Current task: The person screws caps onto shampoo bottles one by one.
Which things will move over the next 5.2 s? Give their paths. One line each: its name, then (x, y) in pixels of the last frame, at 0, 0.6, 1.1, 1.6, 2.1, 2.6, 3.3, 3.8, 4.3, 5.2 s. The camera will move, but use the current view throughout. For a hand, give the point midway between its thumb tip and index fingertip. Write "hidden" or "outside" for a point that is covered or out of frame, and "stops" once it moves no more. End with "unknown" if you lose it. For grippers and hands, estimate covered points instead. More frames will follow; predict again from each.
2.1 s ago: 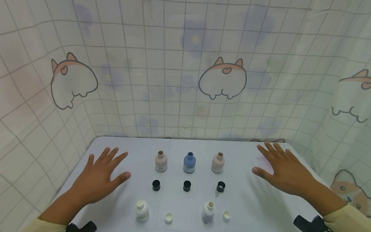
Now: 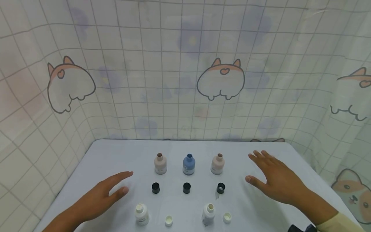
left hand: (133, 178) (136, 187) (135, 197) (138, 202) (141, 207) (143, 208) (146, 208) stops

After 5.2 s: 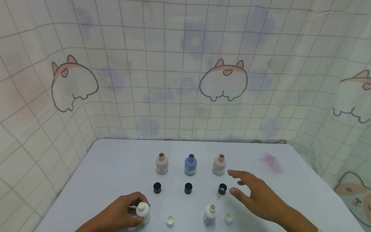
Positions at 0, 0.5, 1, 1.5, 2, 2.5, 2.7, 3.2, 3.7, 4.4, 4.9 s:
right hand: (226, 178) (222, 179) (218, 181) (212, 184) (205, 186) (198, 189) (194, 191) (188, 195) (180, 201) (172, 209) (170, 212)

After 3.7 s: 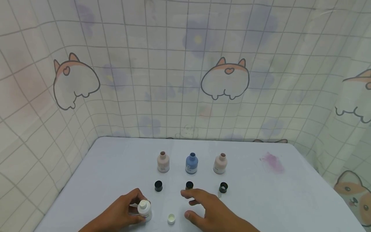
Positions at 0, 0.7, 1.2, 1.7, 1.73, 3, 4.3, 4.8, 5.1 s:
white screw cap: (172, 219) (172, 219) (172, 219) (172, 219) (172, 219) (172, 219) (172, 213) (171, 211) (169, 209)
right hand: (182, 199) (173, 208) (171, 210) (170, 210) (170, 210) (168, 213) (167, 210) (166, 209) (164, 207)

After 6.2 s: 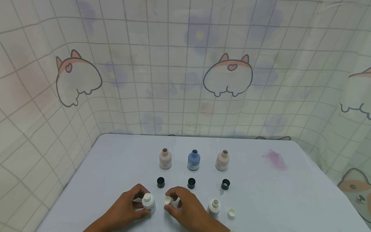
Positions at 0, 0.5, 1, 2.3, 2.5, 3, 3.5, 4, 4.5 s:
white screw cap: (168, 200) (167, 197) (166, 195) (159, 194) (158, 194) (155, 195) (152, 195) stops
right hand: (165, 197) (163, 194) (162, 191) (157, 191) (155, 191) (153, 191) (153, 191) (151, 190) (148, 191)

